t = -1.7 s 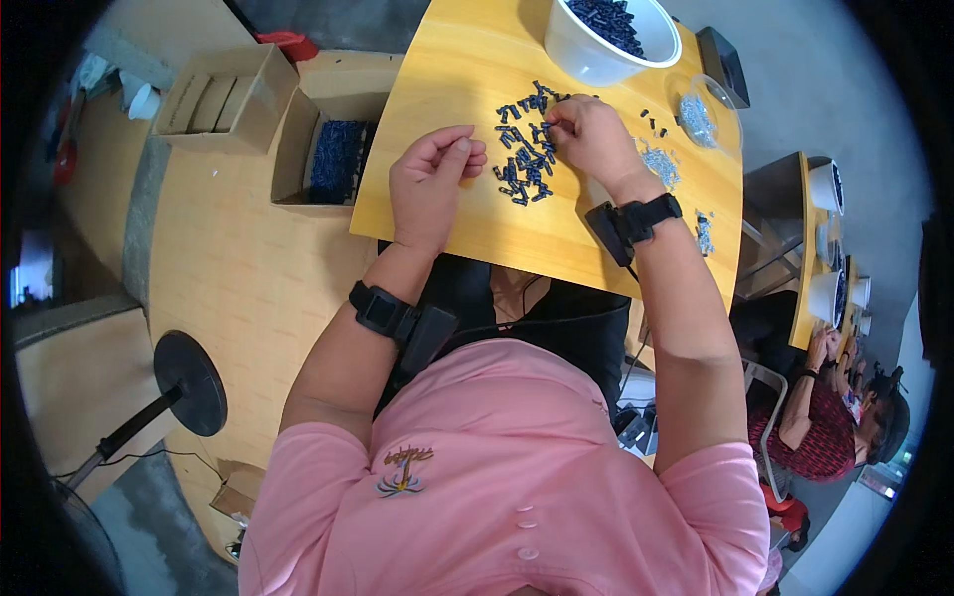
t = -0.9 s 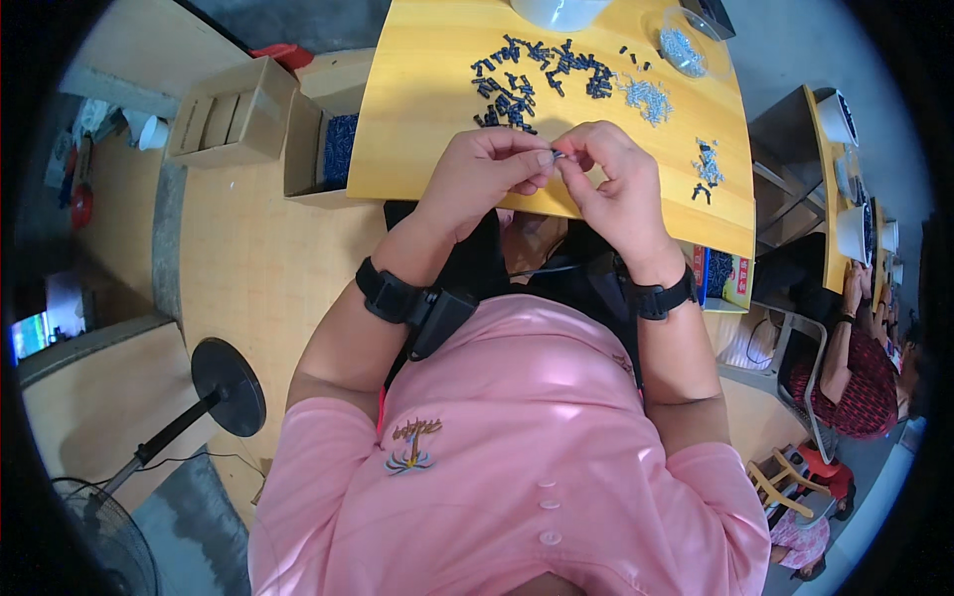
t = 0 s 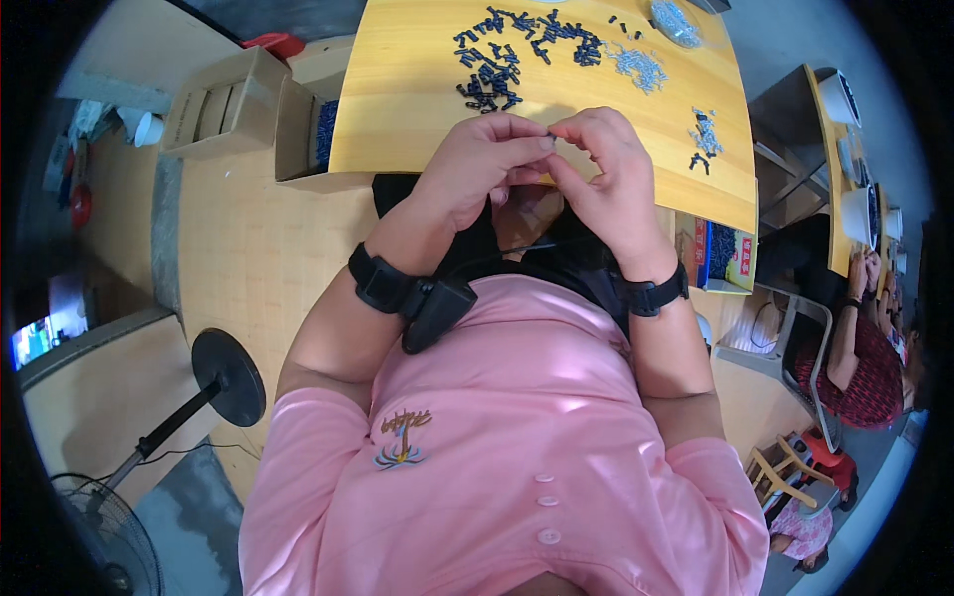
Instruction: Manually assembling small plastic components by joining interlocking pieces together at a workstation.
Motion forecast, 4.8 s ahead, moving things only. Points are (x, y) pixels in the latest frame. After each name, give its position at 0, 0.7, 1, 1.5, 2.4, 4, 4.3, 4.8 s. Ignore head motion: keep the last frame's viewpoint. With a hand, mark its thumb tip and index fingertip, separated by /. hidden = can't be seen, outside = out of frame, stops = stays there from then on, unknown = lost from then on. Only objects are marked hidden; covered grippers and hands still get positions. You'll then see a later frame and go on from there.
small dark blue plastic clip half: (552, 136) (492, 102) (490, 106) (470, 106) (474, 103) (527, 131) (549, 142) (564, 150)
left hand: (542, 141)/(544, 138) (481, 103)/(487, 100) (484, 112)/(490, 106) (463, 111)/(475, 106) (467, 111)/(477, 104) (520, 137)/(524, 132) (543, 152)/(545, 146) (559, 159)/(559, 149)
right hand: (558, 158)/(564, 136) (600, 121)/(606, 117) (564, 58)/(568, 58) (561, 77)/(567, 72) (626, 75)/(627, 72) (573, 136)/(569, 127) (576, 145)/(569, 134) (585, 150)/(579, 141)

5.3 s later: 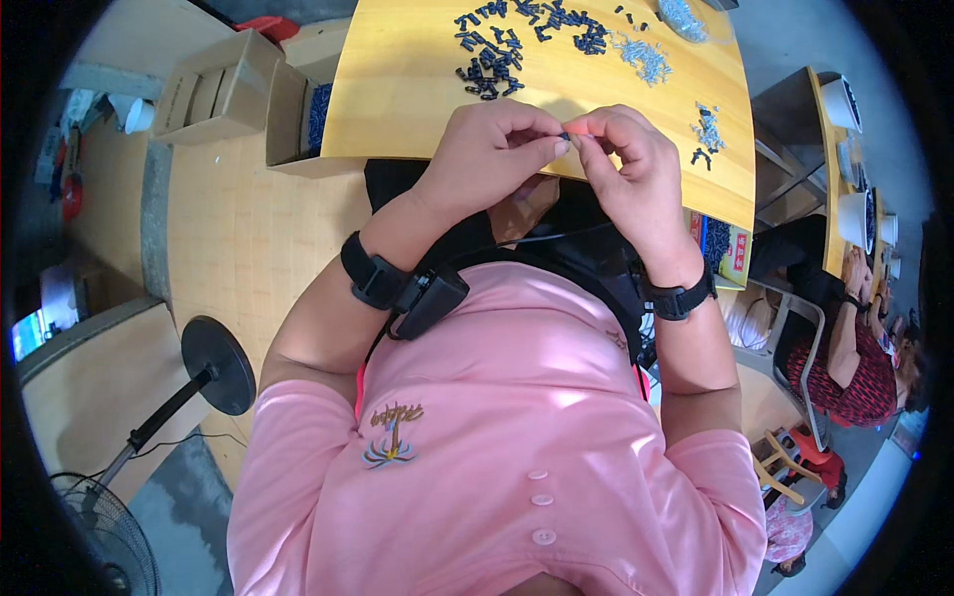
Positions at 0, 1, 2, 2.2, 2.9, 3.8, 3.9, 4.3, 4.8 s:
small dark blue plastic clip half: (565, 136) (541, 120) (524, 115) (522, 113) (560, 128) (568, 132) (568, 131) (569, 129) (559, 120)
tiny silver metal spring: (569, 136) (545, 121) (530, 115) (528, 114) (566, 126) hidden hidden hidden hidden
small dark blue plastic clip half: hidden hidden (578, 35) (586, 40) (577, 119) (575, 124) (576, 123) (574, 124) (561, 115)
left hand: (559, 147)/(558, 139) (533, 124)/(538, 125) (519, 118)/(527, 119) (516, 118)/(525, 118) (553, 133)/(557, 131) (560, 135)/(564, 136) (558, 134)/(564, 136) (562, 130)/(563, 139) (547, 119)/(561, 127)
right hand: (586, 140)/(581, 131) (585, 131)/(586, 110) (580, 42)/(585, 43) (586, 60)/(588, 58) (584, 115)/(576, 104) (584, 127)/(579, 109) (585, 130)/(579, 109) (587, 131)/(580, 111) (572, 122)/(564, 105)

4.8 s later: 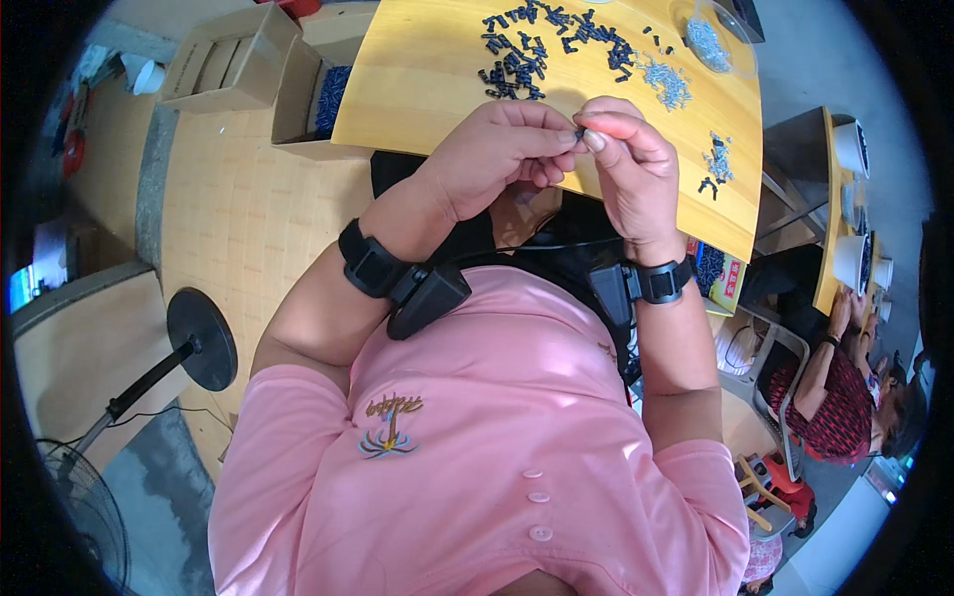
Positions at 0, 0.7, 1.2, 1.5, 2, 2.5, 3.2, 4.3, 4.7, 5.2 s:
small dark blue plastic clip half: hidden hidden hidden hidden hidden hidden hidden (530, 16) (526, 17) (535, 87)
left hand: (567, 134)/(579, 143) (574, 121)/(593, 135) (570, 123)/(580, 139) (555, 144)/(563, 162) (542, 161)/(545, 172) (505, 145)/(508, 159) (294, 66)/(304, 70) (486, 78)/(495, 68) (488, 79)/(495, 70) (514, 83)/(520, 74)
right hand: (591, 139)/(586, 122) (574, 152)/(589, 112) (581, 149)/(597, 113) (567, 167)/(586, 156) (535, 186)/(560, 175) (517, 179)/(535, 163) (572, 162)/(576, 142) (543, 26)/(542, 16) (527, 23)/(525, 7) (557, 120)/(553, 95)

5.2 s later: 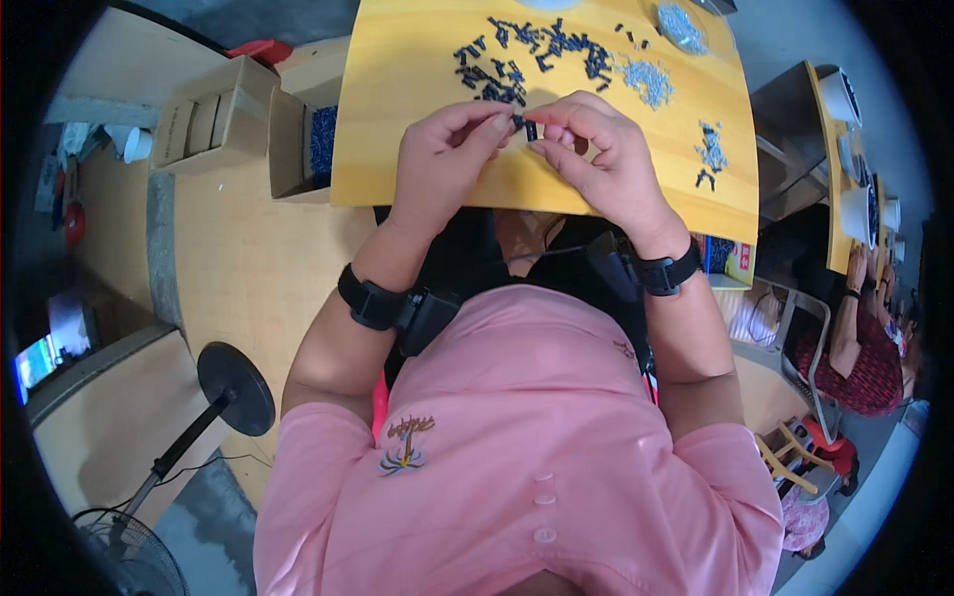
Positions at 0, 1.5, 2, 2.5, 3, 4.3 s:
small dark blue plastic clip half: (519, 122) (561, 153) (546, 161) (538, 163) (535, 161) (552, 170)
left hand: (497, 120)/(502, 108) (551, 163)/(556, 156) (535, 164)/(541, 161) (532, 168)/(538, 167) (527, 164)/(535, 165) (550, 177)/(549, 173)
right hand: (546, 151)/(537, 126) (573, 174)/(574, 154) (558, 182)/(564, 157) (667, 115)/(667, 112) (654, 130)/(654, 128) (583, 177)/(575, 160)

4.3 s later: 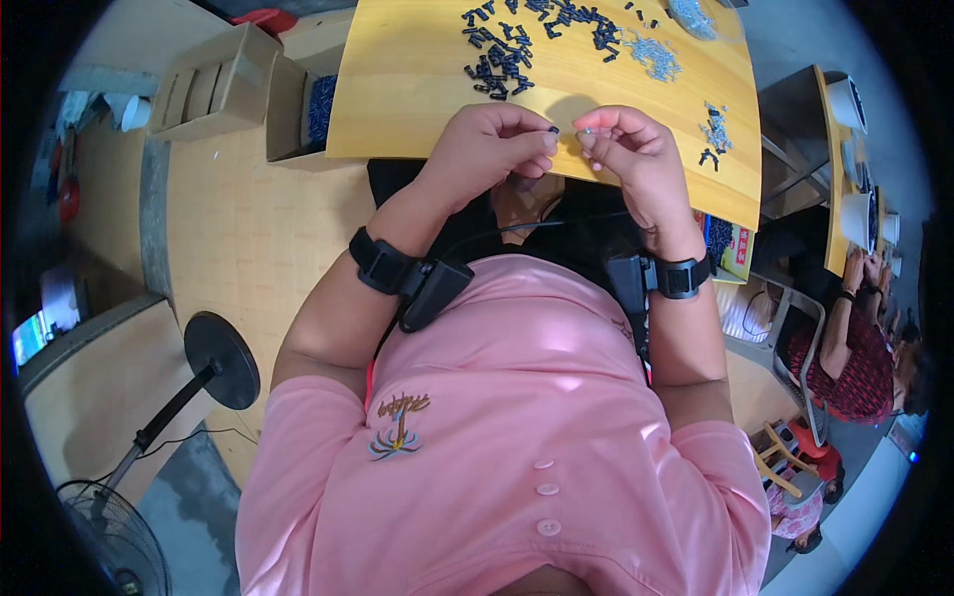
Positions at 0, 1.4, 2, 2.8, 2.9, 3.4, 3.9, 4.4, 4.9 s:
small dark blue plastic clip half: (553, 130) (541, 116) (531, 111) (562, 99) (564, 100) (566, 100) (571, 110) stops
tiny silver metal spring: (584, 133) (547, 119) (538, 115) (566, 99) (567, 99) (569, 99) (575, 112) hidden hidden
small dark blue plastic clip half: hidden hidden (609, 48) (592, 110) (574, 117) (573, 123) (590, 105) (584, 110) (582, 110)
left hand: (550, 136)/(550, 135) (536, 126)/(536, 125) (530, 119)/(532, 119) (564, 110)/(561, 109) (566, 110)/(564, 109) (564, 111)/(562, 106) (565, 125)/(565, 111) stops
right hand: (584, 139)/(577, 121) (607, 94)/(599, 71) (616, 64)/(615, 59) (605, 117)/(607, 109) (588, 126)/(589, 115) (582, 130)/(582, 113) (604, 105)/(601, 95) (598, 112)/(595, 99) (596, 116)/(595, 104)

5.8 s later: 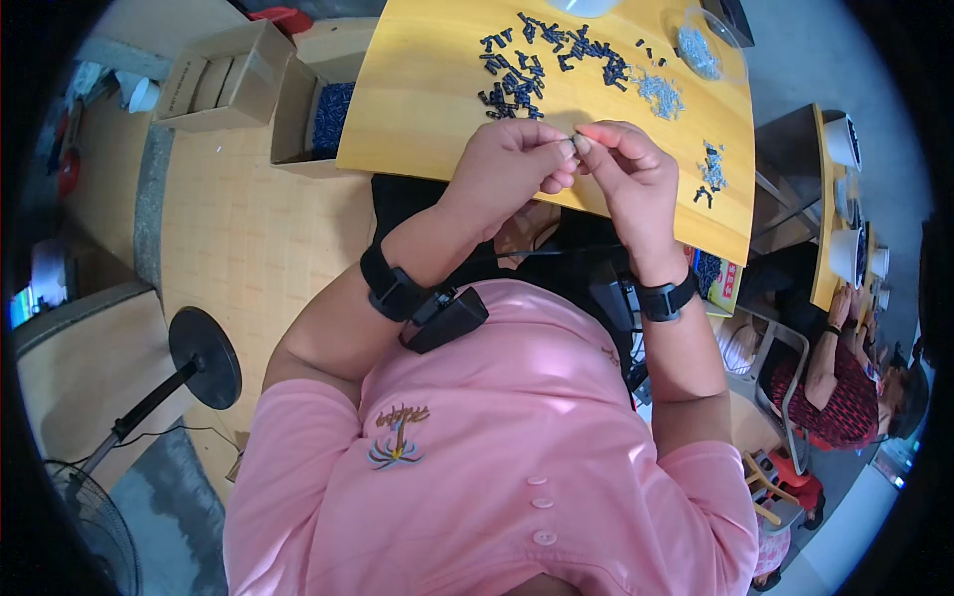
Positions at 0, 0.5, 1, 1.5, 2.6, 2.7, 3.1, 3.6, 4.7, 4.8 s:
small dark blue plastic clip half: (572, 140) (584, 151) (573, 173) hidden hidden hidden hidden hidden hidden hidden
small dark blue plastic clip half: (575, 136) (585, 146) (575, 168) hidden hidden hidden hidden hidden hidden hidden
left hand: (569, 149)/(572, 146) (578, 151)/(588, 161) (567, 175)/(573, 185) (568, 211)/(574, 219) (295, 77)/(305, 77) (289, 75)/(296, 78) (356, 83)/(362, 73) (469, 96)/(477, 86) (468, 104)/(478, 94) (468, 104)/(477, 94)
right hand: (582, 150)/(582, 134) (576, 172)/(592, 146) (573, 193)/(586, 173) (574, 226)/(598, 223) (559, 180)/(568, 163) (556, 183)/(563, 166) (558, 183)/(559, 160) (556, 184)/(557, 164) (600, 76)/(622, 42) (590, 79)/(618, 44)

